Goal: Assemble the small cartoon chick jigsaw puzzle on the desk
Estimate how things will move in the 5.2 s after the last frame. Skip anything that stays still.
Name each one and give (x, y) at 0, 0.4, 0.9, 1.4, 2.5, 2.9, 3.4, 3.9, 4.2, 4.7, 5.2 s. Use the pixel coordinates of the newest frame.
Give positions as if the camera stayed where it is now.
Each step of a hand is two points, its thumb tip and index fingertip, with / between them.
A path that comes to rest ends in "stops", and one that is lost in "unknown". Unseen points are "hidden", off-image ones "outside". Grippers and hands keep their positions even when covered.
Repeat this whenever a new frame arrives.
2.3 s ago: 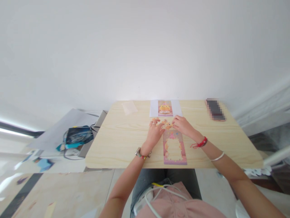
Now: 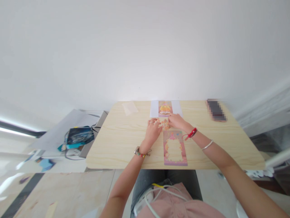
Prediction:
small orange and pink jigsaw piece: (169, 121) (167, 122) (167, 123) (167, 127) (172, 133) (171, 137) (170, 140) (170, 140) (171, 140) (170, 140) (168, 140)
left hand: (161, 127)/(161, 124) (165, 126)/(165, 122) (166, 127)/(169, 125) (166, 130)/(171, 130) (170, 136)/(171, 133) (170, 140)/(172, 136) (169, 141)/(170, 137) (170, 142)/(171, 139) (169, 142)/(169, 139) (167, 141)/(168, 139) (165, 141)/(166, 140)
right hand: (169, 123)/(170, 124) (166, 124)/(168, 123) (169, 125)/(166, 122) (170, 133)/(166, 130) (172, 137)/(173, 134) (173, 139)/(171, 136) (172, 142)/(173, 140) (171, 144)/(173, 140) (173, 143)/(172, 139) stops

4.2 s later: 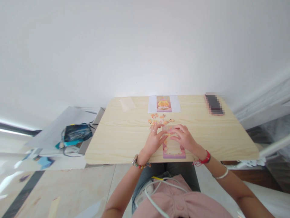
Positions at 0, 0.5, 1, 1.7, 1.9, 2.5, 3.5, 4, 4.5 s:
small orange and pink jigsaw piece: (169, 134) (168, 134) (167, 135) (177, 135) stops
left hand: (167, 136)/(168, 133) (165, 136)/(167, 134) (164, 136)/(165, 135) (167, 137)/(170, 134) (171, 138)/(174, 135) (173, 138)/(176, 136) (151, 130)/(153, 127) (146, 127)/(148, 125) (151, 126)/(153, 124)
right hand: (171, 137)/(170, 134) (170, 136)/(170, 135) (170, 136)/(169, 135) (179, 136)/(179, 135) (178, 136)/(177, 135) (178, 136)/(177, 136) (177, 131)/(176, 133) (156, 125)/(157, 124) (164, 120)/(164, 119)

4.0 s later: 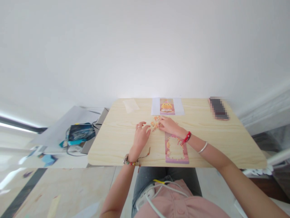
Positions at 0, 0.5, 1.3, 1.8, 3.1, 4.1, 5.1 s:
small yellow and pink jigsaw piece: hidden hidden (160, 122) (159, 123) (171, 139) (171, 138) hidden
left hand: (149, 130)/(151, 127) (154, 128)/(155, 126) (158, 125)/(160, 124) (159, 123)/(160, 126) (169, 140)/(170, 138) (168, 140)/(170, 140) (148, 126)/(151, 122)
right hand: (159, 127)/(160, 126) (167, 122)/(167, 122) (161, 127)/(162, 125) (162, 128)/(162, 123) (173, 140)/(172, 140) (173, 138)/(172, 139) (155, 126)/(156, 126)

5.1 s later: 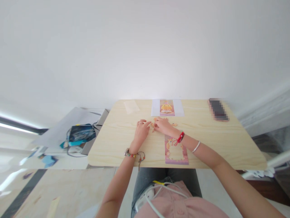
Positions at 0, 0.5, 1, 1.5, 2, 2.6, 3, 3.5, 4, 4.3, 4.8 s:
small yellow and orange jigsaw piece: hidden (155, 124) (157, 125) (159, 124) (163, 124) (158, 133) (162, 132) stops
small yellow jigsaw piece with dark dot: hidden hidden hidden hidden hidden hidden hidden (160, 118) (162, 122) (166, 131) (171, 142)
left hand: (148, 127)/(151, 123) (149, 128)/(151, 124) (156, 129)/(157, 127) (158, 126)/(159, 128) (160, 128)/(161, 132) (154, 133)/(155, 134) (151, 131)/(152, 129) (153, 129)/(154, 126) (160, 124)/(161, 124) (164, 130)/(167, 131) (170, 139)/(174, 145)
right hand: (155, 127)/(156, 127) (159, 127)/(158, 128) (157, 128)/(158, 128) (160, 128)/(160, 126) (164, 128)/(161, 123) (160, 133)/(159, 132) (160, 130)/(160, 130) (160, 123)/(161, 123) (162, 125)/(161, 122) (169, 128)/(163, 125) (175, 138)/(172, 141)

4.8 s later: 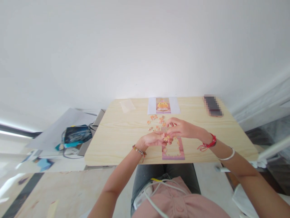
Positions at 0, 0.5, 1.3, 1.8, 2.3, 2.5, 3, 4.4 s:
small yellow and orange jigsaw piece: (158, 128) (158, 128) (158, 128) (158, 128) (158, 128) (158, 128) (154, 130) (167, 138)
left hand: (165, 135)/(170, 141) (169, 136)/(172, 143) (168, 139)/(170, 140) (167, 141)/(169, 140) (155, 136)/(155, 133) (152, 135)/(150, 134) (153, 135)/(153, 131) (166, 140)/(165, 140)
right hand: (170, 135)/(167, 137) (173, 140)/(170, 140) (172, 137)/(172, 138) (173, 137)/(173, 139) (167, 135)/(166, 136) (158, 131)/(157, 133) (156, 132)/(158, 131) (170, 139)/(170, 139)

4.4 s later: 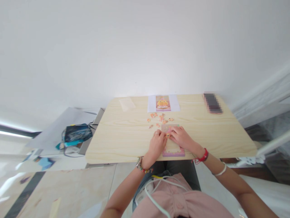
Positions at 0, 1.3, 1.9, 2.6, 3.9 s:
small yellow jigsaw piece with dark dot: (171, 119) (171, 119) (171, 119) (174, 135) (175, 136)
left hand: (166, 137)/(165, 137) (163, 142)/(165, 141) (161, 132)/(162, 129) (169, 139)/(171, 136) (171, 141)/(172, 141)
right hand: (170, 137)/(170, 136) (171, 139)/(169, 138) (172, 120)/(173, 120) (177, 137)/(176, 136) (179, 141)/(178, 140)

